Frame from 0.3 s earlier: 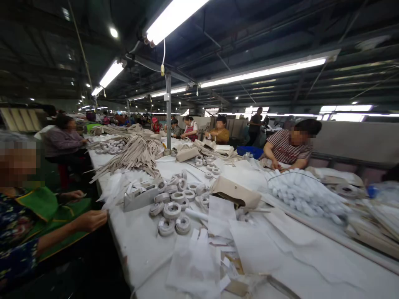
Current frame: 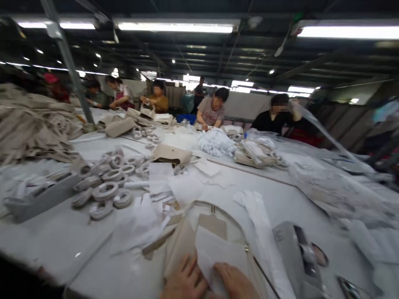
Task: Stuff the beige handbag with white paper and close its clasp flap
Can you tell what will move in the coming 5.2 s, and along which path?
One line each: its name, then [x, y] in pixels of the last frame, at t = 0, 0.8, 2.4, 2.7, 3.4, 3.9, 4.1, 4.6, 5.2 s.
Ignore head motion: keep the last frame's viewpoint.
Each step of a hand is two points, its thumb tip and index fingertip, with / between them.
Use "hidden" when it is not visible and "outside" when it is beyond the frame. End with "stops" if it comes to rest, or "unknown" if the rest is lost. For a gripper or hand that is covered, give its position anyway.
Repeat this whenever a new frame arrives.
square white paper sheet: hidden [221, 250] [209, 269] [209, 268] [213, 268] [211, 268] [211, 268] [210, 270] [210, 272]
left hand: [211, 297]/[209, 275] outside/[215, 278] unknown

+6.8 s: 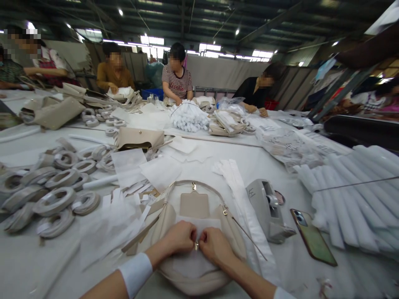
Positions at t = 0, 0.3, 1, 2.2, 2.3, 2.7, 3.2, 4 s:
beige handbag with gold clasp: [197, 244] [197, 244] [197, 244] [197, 244] [195, 241] [197, 235] [196, 248] [196, 246]
left hand: [191, 245]/[194, 242] [197, 244]/[199, 240] [198, 262]/[197, 242] [200, 296]/[203, 249] [198, 285]/[204, 250] [194, 261]/[204, 250] outside/[202, 247] outside/[200, 257]
right hand: [205, 242]/[202, 245] [214, 244]/[210, 243] [212, 240]/[209, 240] [208, 235]/[203, 236] [206, 218]/[202, 219] [193, 187]/[195, 190] [202, 248]/[195, 246] [199, 252]/[192, 249]

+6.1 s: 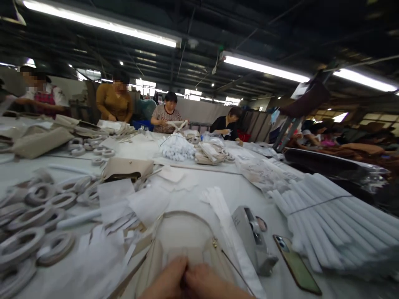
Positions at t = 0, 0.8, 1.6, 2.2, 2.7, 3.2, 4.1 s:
beige handbag with gold clasp: [182, 270] [184, 279] [184, 269] hidden hidden [182, 257] [177, 241]
square white paper sheet: [184, 263] [188, 287] [187, 272] hidden hidden [185, 255] [174, 233]
long white paper strip: [232, 237] [232, 237] [232, 237] [232, 237] [234, 239] [234, 239] [242, 251]
left hand: [191, 298]/[189, 276] [187, 285]/[189, 281] [156, 298]/[143, 260] unknown
right hand: [188, 292]/[186, 284] [216, 272]/[219, 253] [221, 258]/[222, 247] [235, 251]/[231, 246] [235, 238]/[235, 240] [236, 235]/[236, 240] [247, 261]/[243, 266]

